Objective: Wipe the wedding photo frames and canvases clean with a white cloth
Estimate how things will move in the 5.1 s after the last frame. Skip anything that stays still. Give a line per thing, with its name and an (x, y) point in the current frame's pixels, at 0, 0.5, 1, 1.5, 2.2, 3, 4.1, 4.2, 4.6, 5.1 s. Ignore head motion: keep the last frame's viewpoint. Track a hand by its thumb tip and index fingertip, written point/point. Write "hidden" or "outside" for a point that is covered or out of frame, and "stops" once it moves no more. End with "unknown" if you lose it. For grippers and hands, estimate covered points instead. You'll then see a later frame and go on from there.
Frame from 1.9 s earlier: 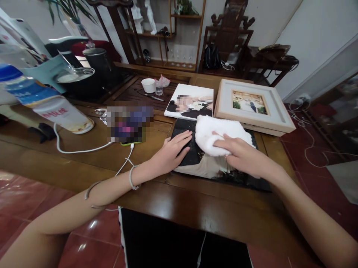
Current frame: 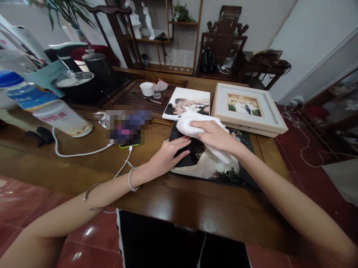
fluffy white cloth: (201, 130) (231, 139) (240, 186) (246, 141) (230, 134) (220, 135) (209, 169) (219, 160) (205, 128) (232, 138)
left hand: (189, 152)/(195, 141) (188, 152)/(194, 141) (188, 152)/(194, 139) (188, 152)/(194, 141) (188, 152)/(193, 141) (188, 151)/(193, 141) (185, 141)/(191, 131) (189, 149)/(195, 137) (190, 154)/(196, 145) (190, 154)/(196, 144)
right hand: (201, 135)/(191, 137) (238, 152)/(227, 153) (262, 222)/(230, 216) (253, 162)/(237, 156) (233, 151)/(217, 148) (219, 154)/(202, 144) (228, 194)/(202, 198) (237, 185)/(215, 185) (203, 139)/(190, 140) (237, 148)/(224, 149)

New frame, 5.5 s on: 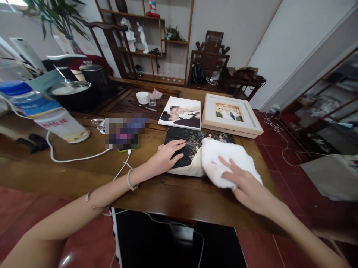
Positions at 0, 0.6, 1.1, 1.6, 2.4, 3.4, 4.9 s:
fluffy white cloth: (228, 163) (228, 168) (231, 141) (221, 149) (215, 138) (209, 148) (191, 131)
right hand: (241, 189)/(219, 181) (241, 198)/(220, 193) (235, 158)/(222, 152) (227, 168)/(211, 161) (216, 154)/(203, 148) (205, 165)/(190, 161) (187, 137)/(178, 139)

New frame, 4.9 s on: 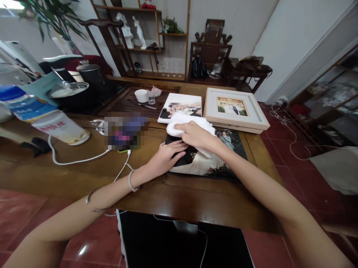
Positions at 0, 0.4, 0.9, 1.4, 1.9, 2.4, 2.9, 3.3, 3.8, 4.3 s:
fluffy white cloth: (191, 128) (238, 140) (237, 149) (237, 178) (223, 134) (215, 156) (212, 165) (215, 137) (195, 171) (212, 135)
left hand: (185, 153)/(190, 147) (184, 152)/(190, 144) (185, 153)/(190, 143) (185, 153)/(190, 142) (184, 153)/(190, 142) (183, 152)/(190, 142) (182, 150)/(188, 140) (182, 150)/(188, 141) (178, 139)/(182, 128) (186, 154)/(192, 144)
right hand: (187, 135)/(178, 137) (243, 159)/(230, 156) (248, 169)/(232, 167) (253, 211)/(230, 208) (227, 150)/(212, 148) (216, 181)/(197, 172) (212, 193)/(194, 185) (214, 154)/(199, 146) (205, 197)/(187, 199) (216, 145)/(208, 146)

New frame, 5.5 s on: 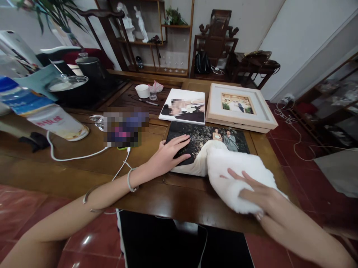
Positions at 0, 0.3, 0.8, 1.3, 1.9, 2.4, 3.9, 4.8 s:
fluffy white cloth: (242, 179) (243, 138) (225, 156) (218, 161) (218, 147) (226, 135) (210, 130) (247, 137)
right hand: (261, 214)/(230, 200) (248, 157)/(231, 150) (234, 182)/(213, 174) (213, 192)/(197, 181) (212, 173)/(197, 163) (222, 152)/(208, 143) (210, 143)/(202, 145) (254, 148)/(250, 152)

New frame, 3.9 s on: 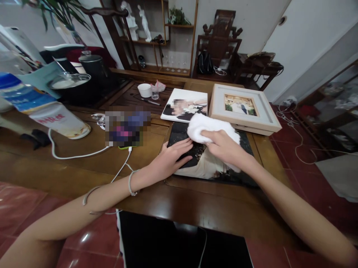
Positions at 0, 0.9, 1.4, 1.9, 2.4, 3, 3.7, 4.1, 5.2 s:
fluffy white cloth: (213, 132) (250, 139) (238, 182) (227, 154) (226, 134) (224, 169) (214, 187) (217, 136) (251, 189)
left hand: (191, 157)/(196, 147) (190, 158)/(195, 145) (190, 158)/(195, 145) (189, 156)/(194, 144) (187, 153)/(195, 143) (185, 152)/(193, 142) (187, 147)/(195, 137) (192, 160)/(199, 149) (191, 158)/(197, 148)
right hand: (212, 145)/(204, 147) (256, 151)/(252, 154) (263, 216)/(236, 211) (227, 181)/(207, 172) (223, 150)/(210, 145) (233, 200)/(211, 193) (232, 219)/(210, 219) (217, 149)/(213, 152) (267, 221)/(246, 210)

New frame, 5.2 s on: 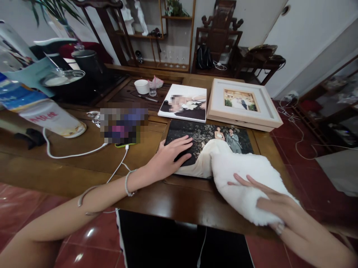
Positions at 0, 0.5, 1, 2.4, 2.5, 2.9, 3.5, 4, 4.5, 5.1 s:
fluffy white cloth: (252, 186) (249, 144) (234, 143) (225, 189) (225, 172) (213, 141) (234, 147) (193, 126) (252, 144) (244, 135)
left hand: (190, 155)/(196, 145) (189, 155)/(195, 143) (189, 155)/(195, 144) (185, 153)/(194, 142) (186, 152)/(194, 142) (182, 141)/(185, 121) (186, 152)/(196, 143) stops
right hand: (267, 218)/(246, 208) (254, 168)/(242, 166) (242, 164)/(235, 166) (240, 230)/(213, 224) (240, 203)/(220, 201) (212, 163)/(196, 157) (244, 169)/(236, 171) (195, 138)/(190, 141) (260, 167)/(255, 169) (252, 149)/(247, 151)

